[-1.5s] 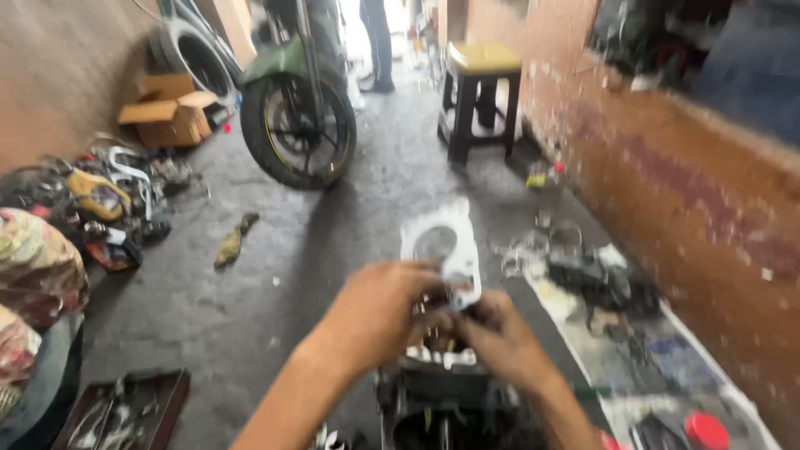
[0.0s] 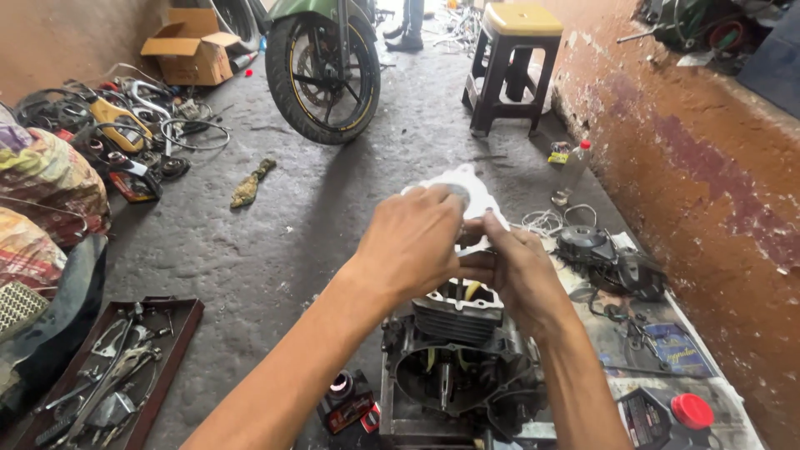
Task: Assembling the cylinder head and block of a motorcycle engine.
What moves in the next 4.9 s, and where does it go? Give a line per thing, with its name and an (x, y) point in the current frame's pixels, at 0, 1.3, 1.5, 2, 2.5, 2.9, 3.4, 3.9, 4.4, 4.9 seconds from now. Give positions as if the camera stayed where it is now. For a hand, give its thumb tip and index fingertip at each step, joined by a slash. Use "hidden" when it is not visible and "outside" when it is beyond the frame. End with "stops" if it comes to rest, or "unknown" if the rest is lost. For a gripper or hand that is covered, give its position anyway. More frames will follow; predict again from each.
silver metal head gasket: (465, 207) (468, 235) (469, 238) (468, 243) (466, 250) (464, 251) (467, 253) (467, 250) (468, 254) (467, 263)
left hand: (476, 260)/(447, 228) (445, 206)/(443, 202) (448, 208)/(447, 200) (446, 208)/(445, 200) (449, 211)/(447, 205) (443, 207)/(446, 201) (447, 210)/(447, 201) (455, 211)/(453, 205) (460, 213)/(458, 205) (461, 210)/(458, 202)
right hand: (491, 216)/(457, 232) (494, 246)/(497, 231) (495, 244)/(492, 235) (496, 251)/(492, 241) (492, 262)/(488, 244) (492, 266)/(489, 245) (489, 254)/(493, 235) (488, 235)/(488, 222) (487, 236)/(486, 222) (485, 243)/(487, 232)

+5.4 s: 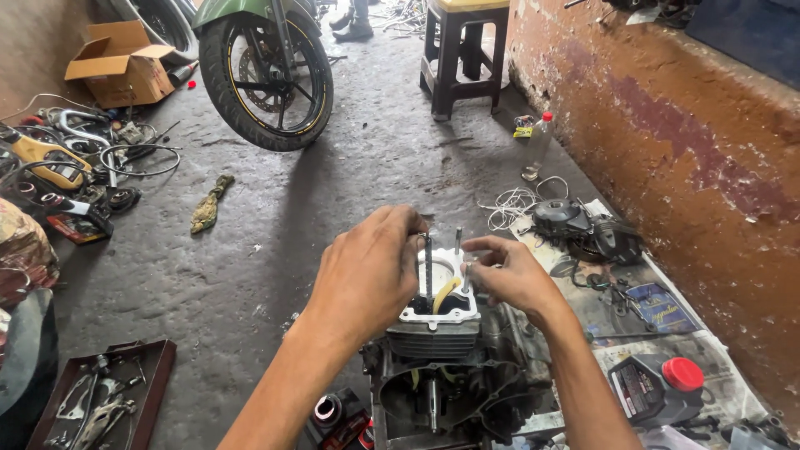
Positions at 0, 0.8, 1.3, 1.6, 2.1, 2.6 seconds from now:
dark timing chain: (428, 273) (420, 272) (395, 287) (381, 295) (359, 309) (338, 321)
left hand: (417, 240)/(416, 229) (406, 247)/(404, 236) (379, 276)/(384, 254) (384, 280)/(382, 260) (379, 282)/(374, 264) (334, 328)/(332, 313)
right hand: (465, 266)/(464, 248) (473, 279)/(455, 250) (437, 296)/(422, 252) (440, 307)/(431, 280) (468, 306)/(454, 295) (413, 313)/(390, 266)

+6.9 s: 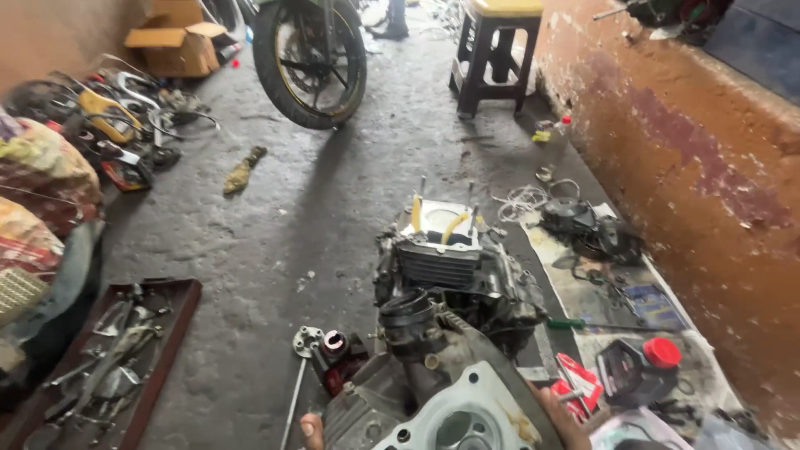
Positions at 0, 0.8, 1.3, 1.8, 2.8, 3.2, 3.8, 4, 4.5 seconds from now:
dark timing chain: hidden hidden (375, 249) (410, 215) (437, 185) (427, 194) (438, 178) (443, 178) (455, 178)
finned cylinder head: hidden hidden (233, 292) (248, 277) (412, 141) (417, 144) (411, 148) (411, 159) (424, 157)

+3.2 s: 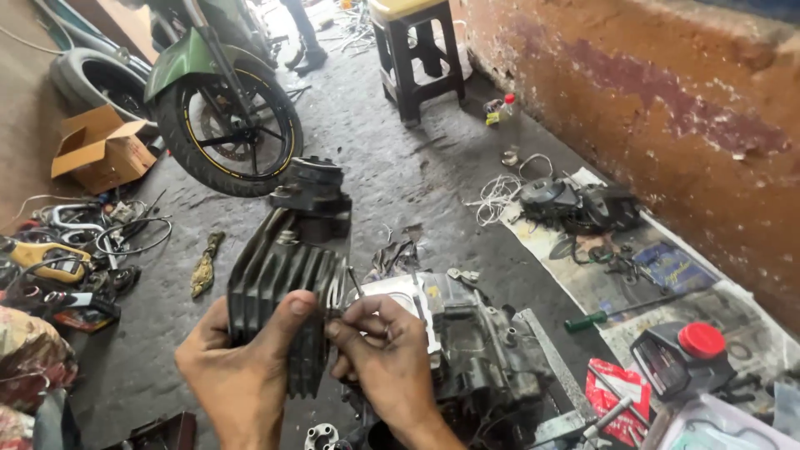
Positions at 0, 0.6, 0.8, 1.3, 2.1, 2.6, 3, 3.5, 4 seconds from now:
dark timing chain: (338, 324) (336, 315) (342, 312) (358, 306) (358, 343) (398, 334) (389, 338) hidden hidden
finned cylinder head: (290, 281) (290, 279) (301, 283) (311, 283) (335, 256) (376, 244) (370, 254) (362, 264) (365, 260)
left hand: (300, 295)/(282, 313) (288, 288)/(279, 302) (299, 295)/(285, 302) (321, 300)/(289, 276) (358, 302)/(335, 248) (390, 310)/(373, 267) (362, 311)/(350, 270) (356, 318)/(340, 297) (351, 299)/(332, 257)
right hand: (333, 327)/(344, 320) (311, 350)/(336, 304) (303, 347)/(335, 306) (326, 321)/(348, 296) (387, 153)/(409, 148) (424, 145)/(419, 150) (430, 159)/(426, 164) (455, 162)/(437, 173) (464, 163)/(444, 167)

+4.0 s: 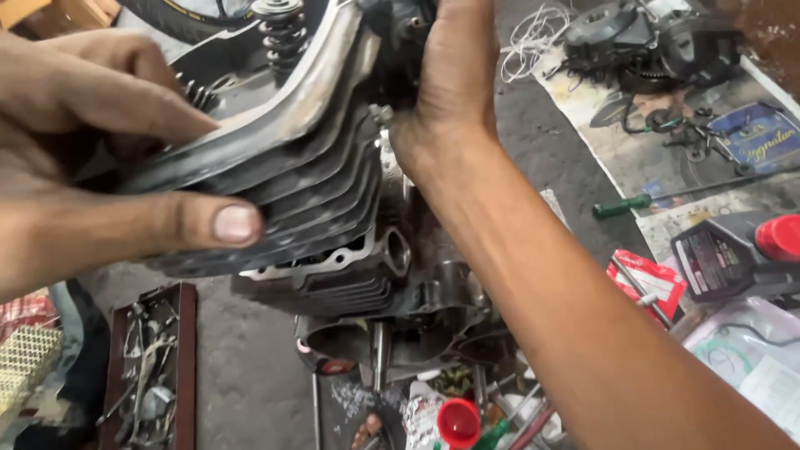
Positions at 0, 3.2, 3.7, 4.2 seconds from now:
finned cylinder head: (269, 150) hidden hidden (197, 352)
right hand: outside (250, 327)/(236, 287) (246, 314)/(253, 291) (288, 273)/(290, 257)

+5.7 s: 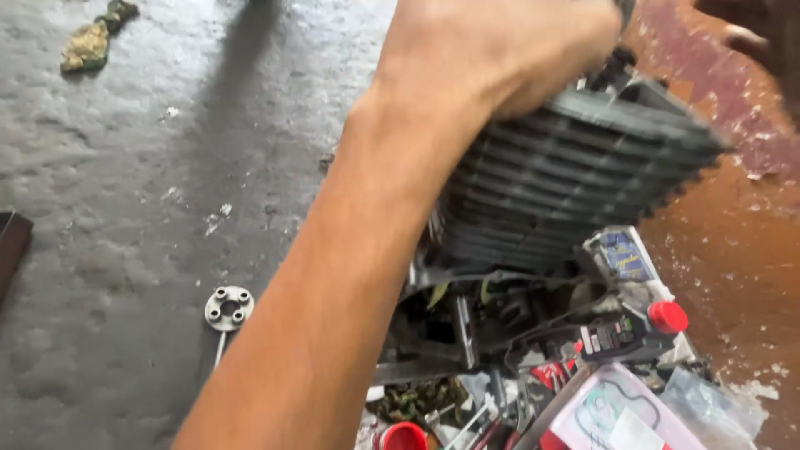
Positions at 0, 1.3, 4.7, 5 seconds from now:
dark timing chain: hidden (571, 73) (465, 106) (466, 94)
right hand: outside/(602, 37) (634, 5)/(581, 25) unknown

